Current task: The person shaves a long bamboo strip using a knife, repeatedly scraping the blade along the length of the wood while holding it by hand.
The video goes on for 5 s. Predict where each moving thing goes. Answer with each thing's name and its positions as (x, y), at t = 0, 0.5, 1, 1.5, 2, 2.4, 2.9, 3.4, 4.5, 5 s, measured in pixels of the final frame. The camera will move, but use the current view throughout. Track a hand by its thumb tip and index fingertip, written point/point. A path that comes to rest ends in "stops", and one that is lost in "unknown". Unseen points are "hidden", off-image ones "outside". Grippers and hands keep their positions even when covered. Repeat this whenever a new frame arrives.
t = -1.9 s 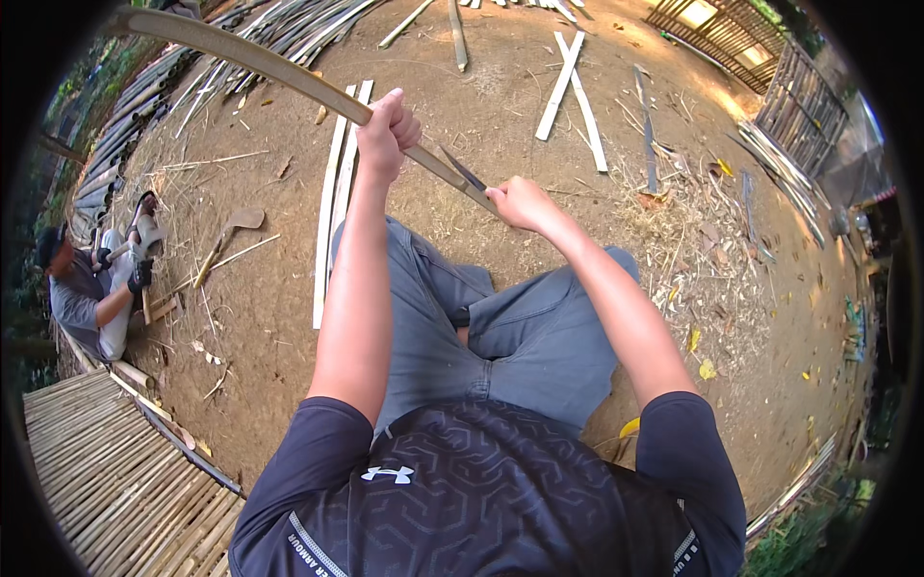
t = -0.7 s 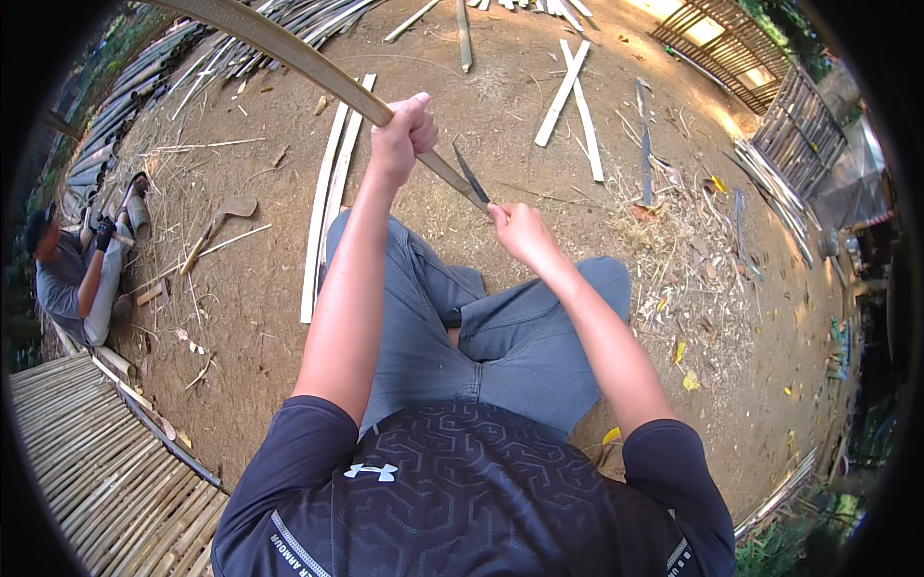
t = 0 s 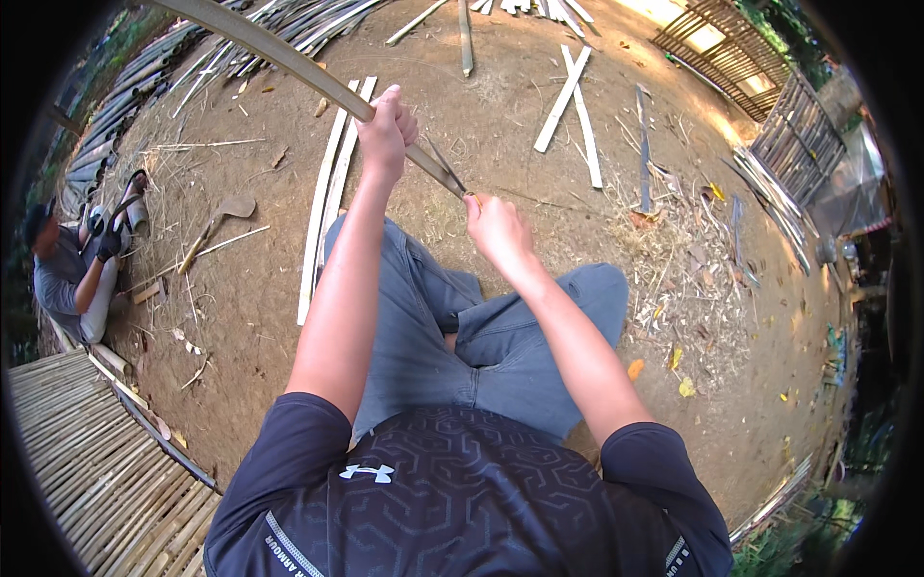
long bamboo strip: (339, 94) (327, 101) (331, 98) (340, 88) (343, 92) (338, 94) (312, 118) (323, 110) (321, 119) (316, 122)
knife with yellow handle: (458, 182) (450, 186) (453, 186) (465, 186) (474, 192) (474, 192) (445, 188) (458, 190) (459, 195) (452, 196)
left hand: (393, 87)/(386, 124) (378, 90)/(373, 121) (385, 89)/(380, 125) (403, 92)/(397, 123) (408, 96)/(400, 131) (398, 95)/(392, 131) (357, 102)/(356, 133) (378, 102)/(371, 137) (369, 103)/(363, 140) (356, 101)/(348, 136)
right hand: (473, 199)/(481, 215) (465, 204)/(473, 218) (464, 203)/(469, 213) (475, 204)/(480, 214) (483, 210)/(486, 222) (482, 208)/(485, 219) (455, 202)/(463, 214) (468, 207)/(471, 218) (471, 213)/(473, 221) (460, 217)/(464, 225)

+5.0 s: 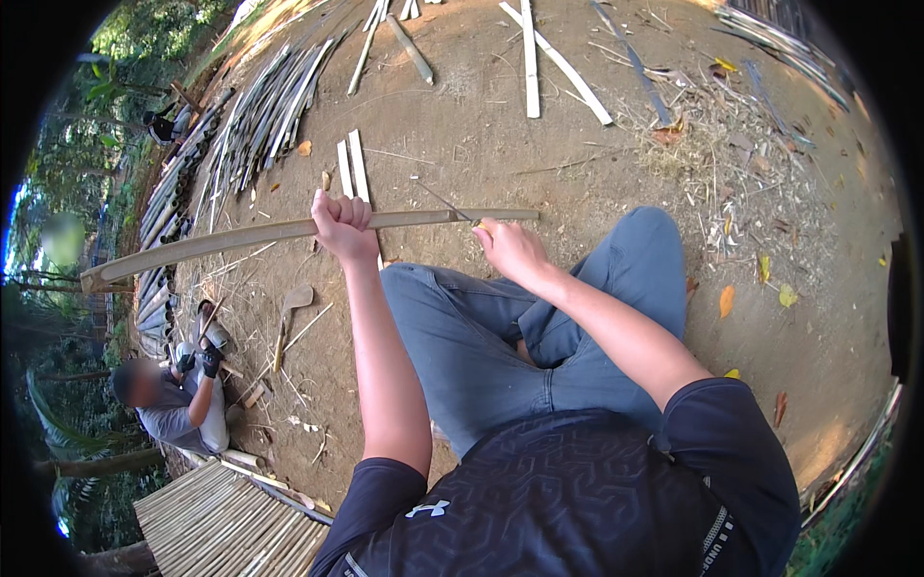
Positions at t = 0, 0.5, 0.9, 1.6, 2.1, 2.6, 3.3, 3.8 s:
knife with yellow handle: (462, 215) (452, 225) (478, 222) (533, 218) (525, 218) (503, 223) (518, 219) hidden
left hand: (317, 192)/(331, 222) (308, 210)/(323, 238) (311, 211)/(326, 238) (318, 195)/(335, 223) unknown
right hand: (477, 232)/(488, 235) (463, 234)/(477, 239) (488, 231)/(502, 241) (534, 227)/(544, 231) (535, 229)/(543, 229) (518, 229)/(513, 243) (527, 234)/(535, 224) unknown

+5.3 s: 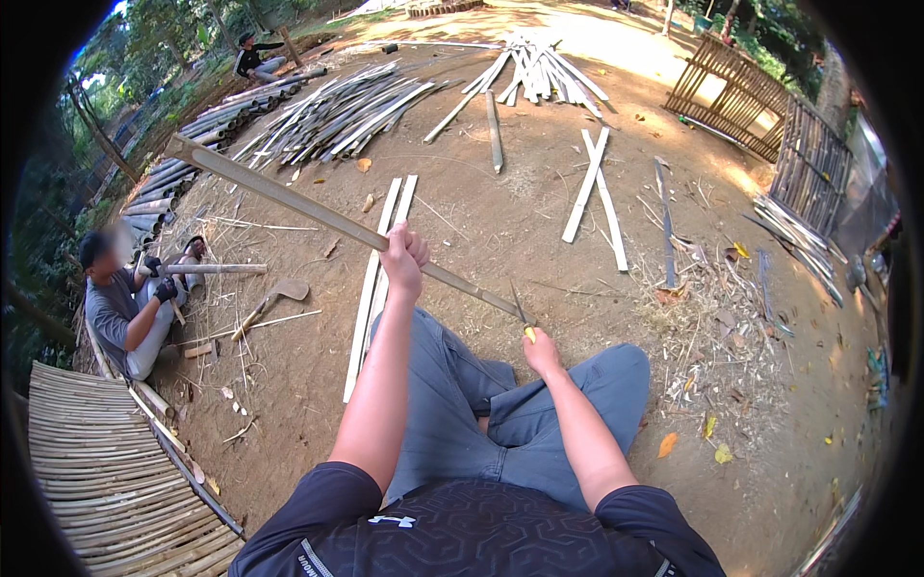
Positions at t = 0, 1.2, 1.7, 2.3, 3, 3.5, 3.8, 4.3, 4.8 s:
long bamboo strip: (361, 234) (359, 227) (375, 223) (433, 170) (414, 189) (391, 190) (396, 187) (404, 189) (425, 191)
knife with yellow handle: (523, 316) (507, 307) (536, 317) (528, 300) (521, 285) (504, 280) (519, 288) (506, 279) (510, 276)
left hand: (399, 219)/(400, 249) (398, 216)/(400, 245) (407, 207)/(410, 236) (469, 171)/(463, 203) (461, 187)/(447, 218) (435, 187)/(425, 218) (442, 185)/(431, 216) (458, 194)/(442, 225) (478, 201)/(461, 233)
right hand: (525, 335)/(532, 333) (513, 320)/(516, 324) (535, 331)/(537, 336) (529, 316)/(523, 330) (535, 302)/(531, 308) (515, 301)/(514, 304) (525, 300)/(524, 302) stops

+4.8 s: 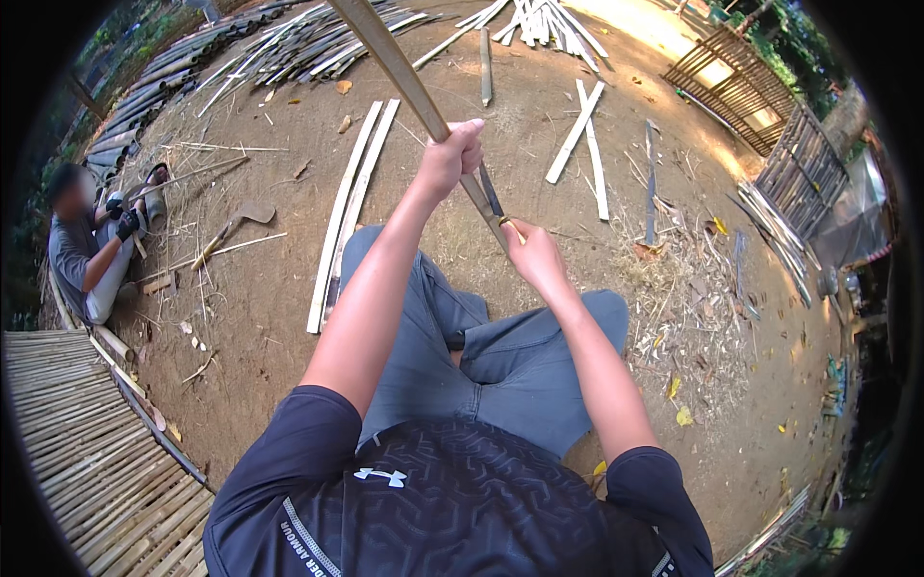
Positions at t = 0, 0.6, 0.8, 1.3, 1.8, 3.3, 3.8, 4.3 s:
long bamboo strip: (420, 104) (410, 95) (389, 92) (365, 107) (383, 103) (418, 97) (414, 97) (391, 101)
left hand: (478, 120)/(454, 151) (448, 104)/(441, 136) (430, 101)/(425, 130) (399, 102)/(399, 133) (429, 108)/(421, 142) (468, 112)/(455, 145) (460, 108)/(447, 142) (441, 110)/(431, 142)
right hand: (508, 229)/(508, 230) (502, 236)/(505, 235) (488, 228)/(492, 229) (484, 230)/(490, 234) (496, 228)/(496, 227) (510, 234)/(511, 236) (502, 236)/(503, 237) (495, 235)/(496, 238)

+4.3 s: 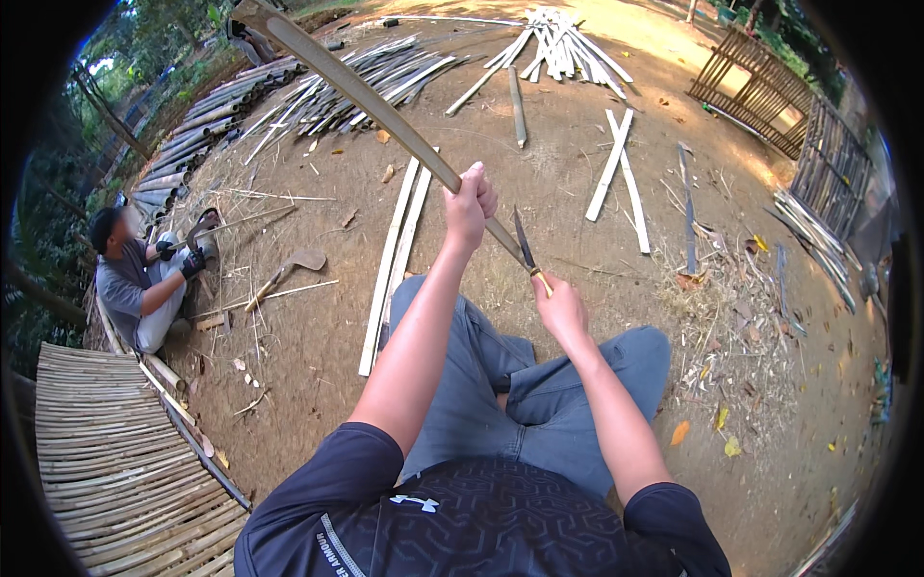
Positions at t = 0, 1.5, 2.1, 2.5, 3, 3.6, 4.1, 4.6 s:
long bamboo strip: (427, 156) (392, 168) (398, 171) (395, 171) (403, 166) (400, 171) (394, 176) (388, 183)
knife with yellow handle: (528, 257) (514, 253) (518, 258) (521, 260) (543, 276) (534, 276) (553, 292) (534, 282)
left hand: (475, 162)/(468, 193) (433, 163)/(433, 193) (439, 169)/(439, 199) (440, 168)/(438, 197) (442, 166)/(442, 195) (443, 169)/(443, 198) (436, 172)/(437, 201) (431, 178)/(432, 207)
right hand: (538, 278)/(540, 282) (522, 273)/(525, 276) (525, 277)/(529, 281) (536, 279)/(539, 281) (546, 293)/(547, 295) (545, 298)/(548, 296) stops

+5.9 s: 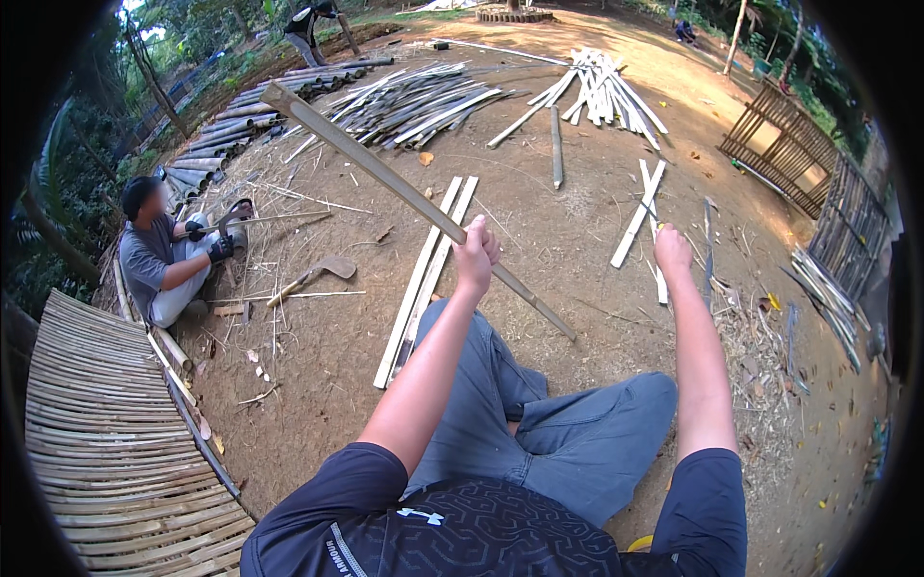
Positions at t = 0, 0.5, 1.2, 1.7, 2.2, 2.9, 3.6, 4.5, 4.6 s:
long bamboo strip: (436, 215) (445, 211) (451, 209) (447, 207) (445, 207) (443, 211) (453, 204) stops
knife with yellow handle: (654, 216) (652, 218) (639, 266) (584, 316) (582, 319) (617, 266) (584, 313) (558, 322) (577, 337)
left hand: (481, 217)/(477, 245) (489, 217)/(485, 244) (495, 214)/(492, 242) (488, 209)/(484, 237) (485, 210)/(483, 237) (482, 212)/(479, 240) (490, 203)/(486, 233) (477, 197)/(468, 225) (480, 197)/(472, 225)
right hand: (657, 230)/(668, 235) (642, 228)/(638, 239) (639, 275)/(645, 284) (590, 328)/(590, 334) (590, 331)/(590, 336) (619, 283)/(628, 286) (589, 326)/(583, 337) (562, 333)/(560, 337) (577, 344)/(577, 351)

